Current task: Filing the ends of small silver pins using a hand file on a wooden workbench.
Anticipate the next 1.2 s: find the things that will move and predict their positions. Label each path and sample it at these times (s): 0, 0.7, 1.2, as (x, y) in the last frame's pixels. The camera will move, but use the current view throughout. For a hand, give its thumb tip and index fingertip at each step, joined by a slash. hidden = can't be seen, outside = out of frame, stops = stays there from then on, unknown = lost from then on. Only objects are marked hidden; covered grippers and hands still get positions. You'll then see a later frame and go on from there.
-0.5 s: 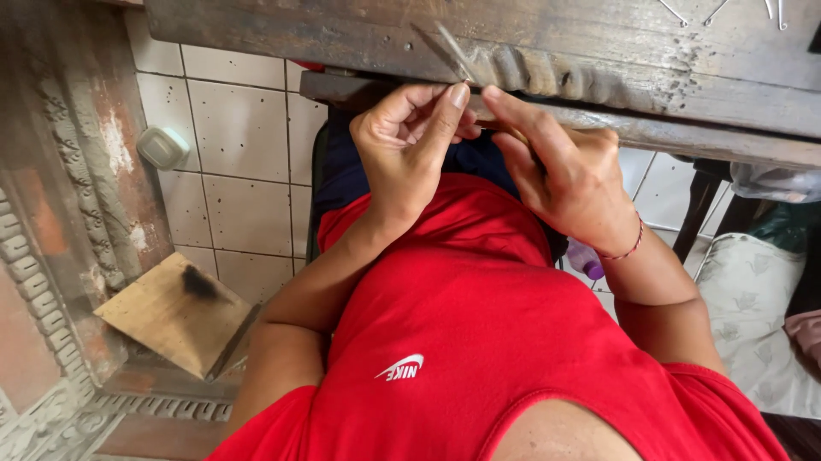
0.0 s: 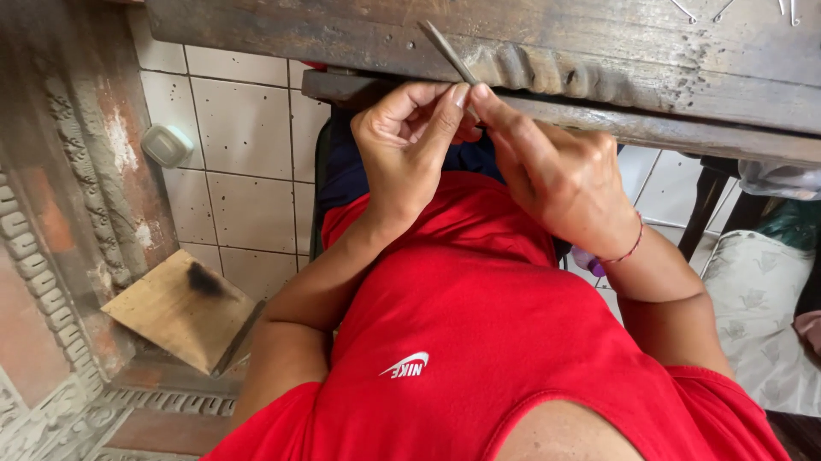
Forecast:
metal hand file: (459, 67) (514, 104) (477, 62)
right hand: (505, 135)/(487, 99) (530, 159)/(531, 124) (512, 130)/(501, 90)

